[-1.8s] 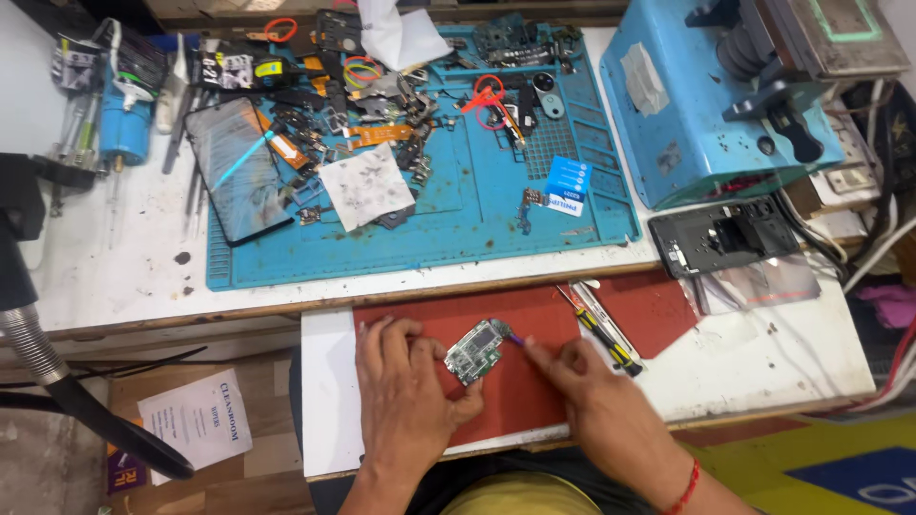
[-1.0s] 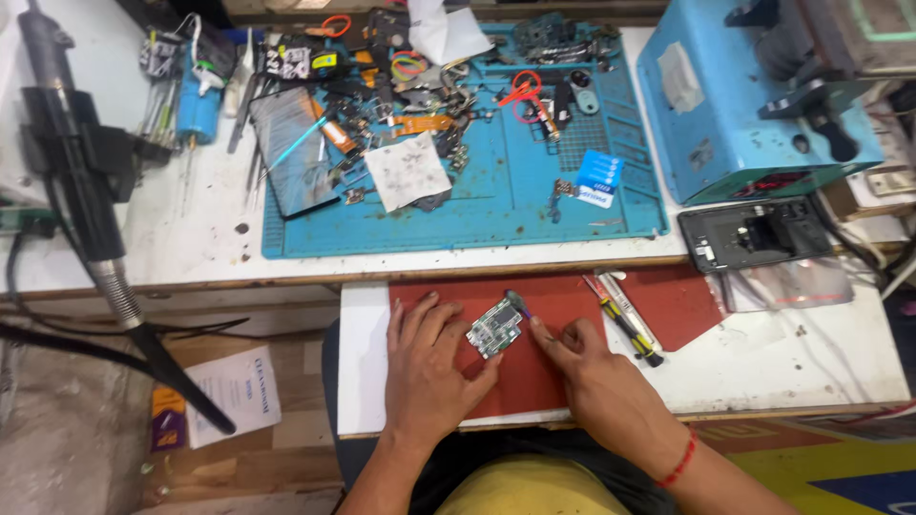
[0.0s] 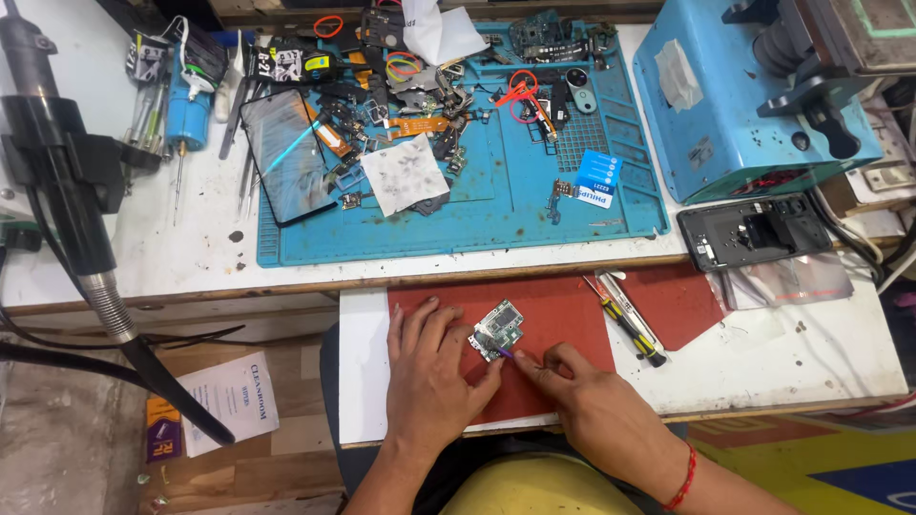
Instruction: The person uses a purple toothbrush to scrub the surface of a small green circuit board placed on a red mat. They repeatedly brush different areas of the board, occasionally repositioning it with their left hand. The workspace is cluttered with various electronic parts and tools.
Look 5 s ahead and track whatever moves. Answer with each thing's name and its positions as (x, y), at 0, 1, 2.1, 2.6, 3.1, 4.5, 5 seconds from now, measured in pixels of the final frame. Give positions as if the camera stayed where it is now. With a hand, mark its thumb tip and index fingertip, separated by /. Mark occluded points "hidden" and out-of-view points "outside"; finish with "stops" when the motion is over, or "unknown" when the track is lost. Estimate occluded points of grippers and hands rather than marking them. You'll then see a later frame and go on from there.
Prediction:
purple toothbrush: (510, 355) (521, 342) (507, 349) (507, 357) (511, 358) (539, 325) (509, 357)
right hand: (566, 405)/(517, 351) (569, 382)/(526, 334) (558, 392)/(512, 344) (561, 402)/(518, 351) (571, 407)/(522, 353) (579, 376)/(542, 327) (562, 395)/(513, 353)

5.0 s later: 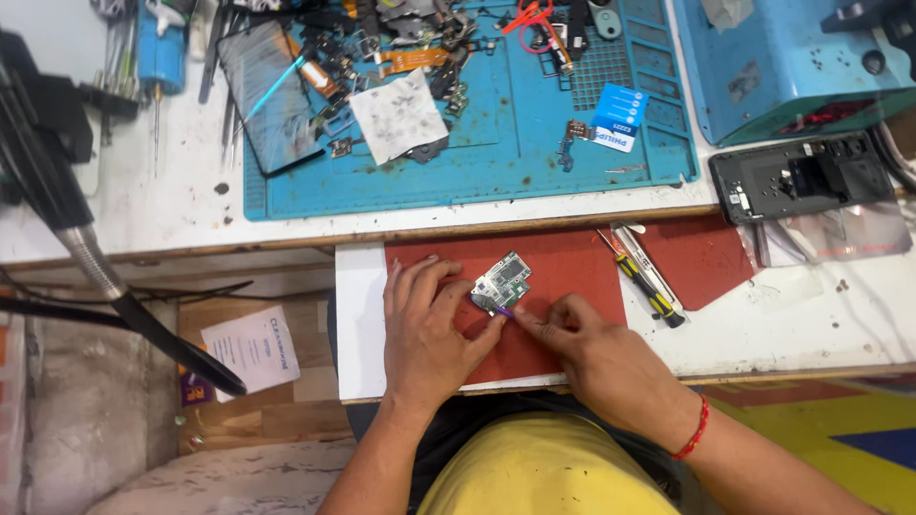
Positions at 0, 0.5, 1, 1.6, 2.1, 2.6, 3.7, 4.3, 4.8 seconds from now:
purple toothbrush: (511, 313) (517, 306) (533, 282) (516, 295) (521, 313) (497, 301) (534, 277) (511, 313) (520, 321)
left hand: (498, 318)/(467, 287) (496, 316)/(466, 283) (497, 318)/(464, 276) (494, 317)/(464, 280) (495, 319)/(463, 281) (496, 324)/(464, 277) (492, 320)/(467, 283) (491, 318)/(466, 281) (494, 323)/(463, 265)
right hand: (567, 354)/(515, 310) (576, 349)/(525, 300) (584, 327)/(540, 272) (565, 341)/(526, 293) (580, 352)/(521, 298) (552, 339)/(509, 297) (576, 323)/(543, 275) (570, 361)/(509, 304) (585, 368)/(525, 309)

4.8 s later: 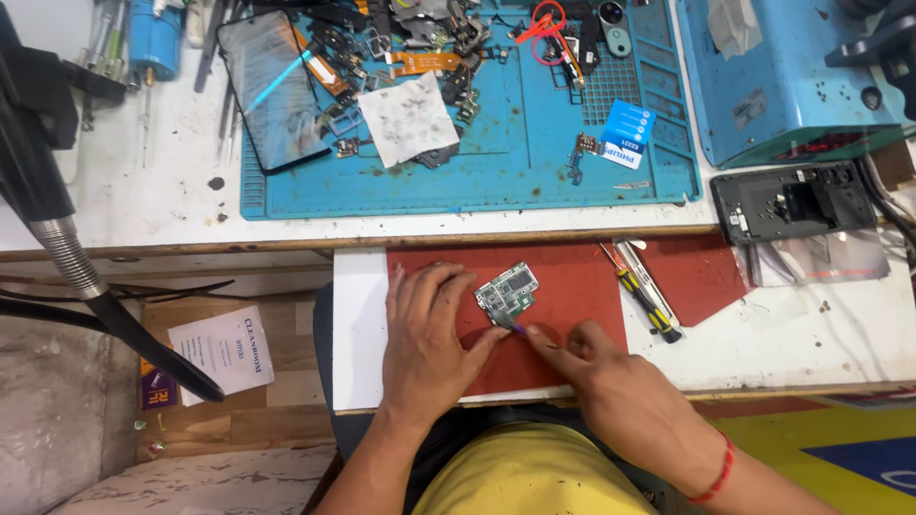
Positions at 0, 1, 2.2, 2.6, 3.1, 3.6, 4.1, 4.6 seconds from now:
purple toothbrush: (524, 332) (539, 295) (541, 313) (489, 356) (516, 385) (479, 320) (476, 340) (481, 344)
left hand: (500, 334)/(471, 274) (500, 335)/(473, 297) (502, 332)/(478, 295) (497, 357)/(515, 357) (504, 410)/(519, 384) (456, 365)/(468, 323) (446, 373)/(460, 335) (455, 383)/(469, 339)
right hand: (588, 381)/(529, 321) (585, 345)/(550, 295) (565, 349)/(546, 308) (515, 397)/(514, 371) (565, 363)/(542, 348) (525, 318)/(522, 263) (522, 326)/(530, 275) (538, 326)/(515, 284)

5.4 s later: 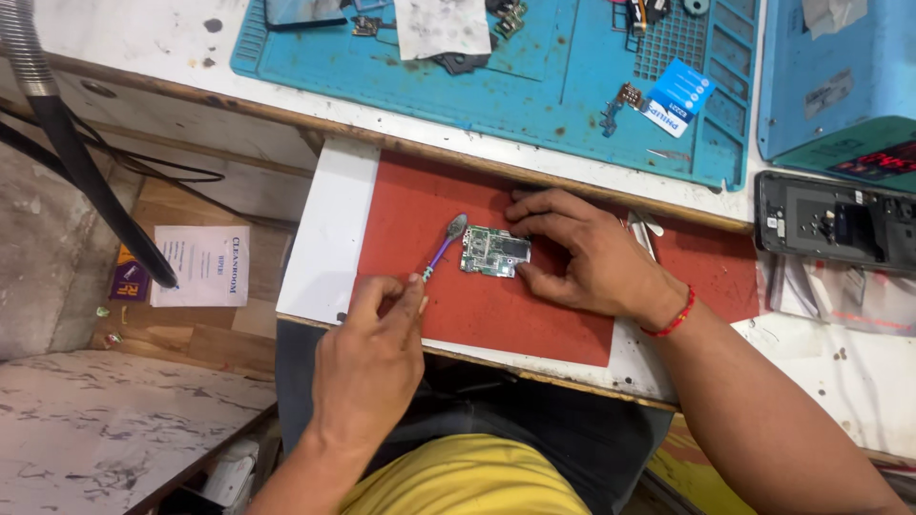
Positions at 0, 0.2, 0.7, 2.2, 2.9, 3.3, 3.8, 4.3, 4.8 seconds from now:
purple toothbrush: (426, 273) (427, 284) (446, 286) (468, 291) (474, 296) (470, 294) (451, 299) (442, 289) (437, 284)
left hand: (425, 324)/(429, 303) (413, 329)/(420, 296) (435, 331)/(447, 301) (443, 322)/(450, 294) (440, 329)/(456, 285) (441, 337)/(453, 294) (420, 327)/(433, 294) (422, 330)/(431, 297) (432, 324)/(435, 306)
right hand: (526, 270)/(513, 233) (530, 272)/(513, 231) (531, 274)/(517, 234) (525, 250)/(510, 213) (528, 255)/(510, 218) (521, 263)/(505, 227) (525, 261)/(508, 223) (514, 280)/(498, 223) (514, 279)/(496, 225)

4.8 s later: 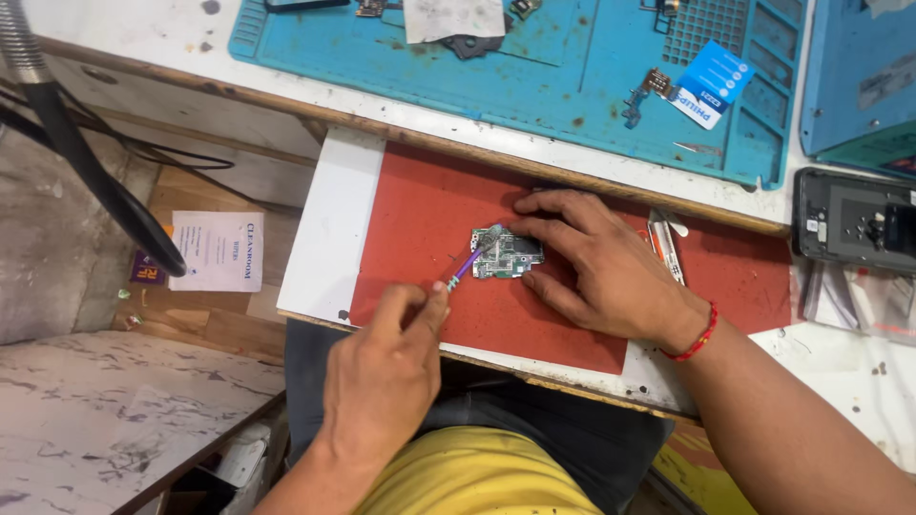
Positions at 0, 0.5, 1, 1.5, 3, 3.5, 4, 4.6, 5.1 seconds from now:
purple toothbrush: (451, 283) (440, 277) (440, 290) (478, 313) (454, 292) (451, 260) (455, 268) (467, 295) (456, 282)
left hand: (444, 324)/(449, 305) (438, 323)/(440, 299) (434, 337)/(443, 305) (450, 344)/(468, 308) (444, 326)/(449, 296) (442, 309)/(458, 281) (444, 317)/(453, 285) (446, 322)/(456, 296) (432, 322)/(441, 290)
right hand: (532, 281)/(516, 224) (546, 266)/(526, 220) (546, 268)/(525, 229) (547, 269)/(528, 229) (547, 266)/(524, 226) (547, 257)/(532, 221) (546, 259)/(527, 223) (522, 280)/(528, 217) (516, 280)/(533, 215)

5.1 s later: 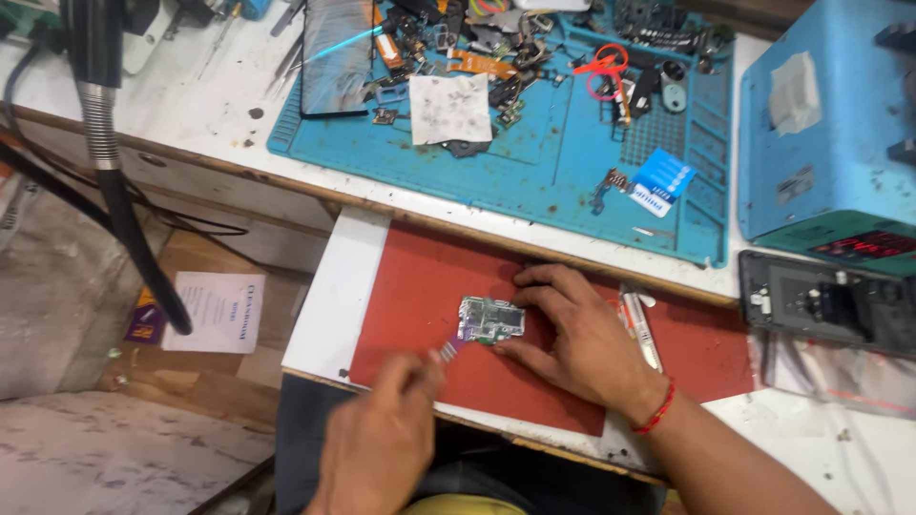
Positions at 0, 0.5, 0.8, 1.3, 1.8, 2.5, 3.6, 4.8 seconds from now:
purple toothbrush: (448, 351) (433, 352) (454, 374) (457, 374) (438, 349) (434, 354) (461, 382) (441, 367)
left hand: (425, 389)/(435, 358) (424, 402)/(432, 373) (430, 414)/(441, 379) (432, 397)/(439, 376) (421, 390)/(429, 359) (422, 401)/(428, 370) (433, 406)/(446, 371) (419, 397)/(433, 362)
right hand: (502, 349)/(516, 291) (508, 354)/(510, 306) (507, 356)/(509, 310) (511, 353)/(512, 305) (507, 349)/(514, 298) (512, 355)/(509, 304) (525, 344)/(509, 304) (520, 342)/(509, 303)

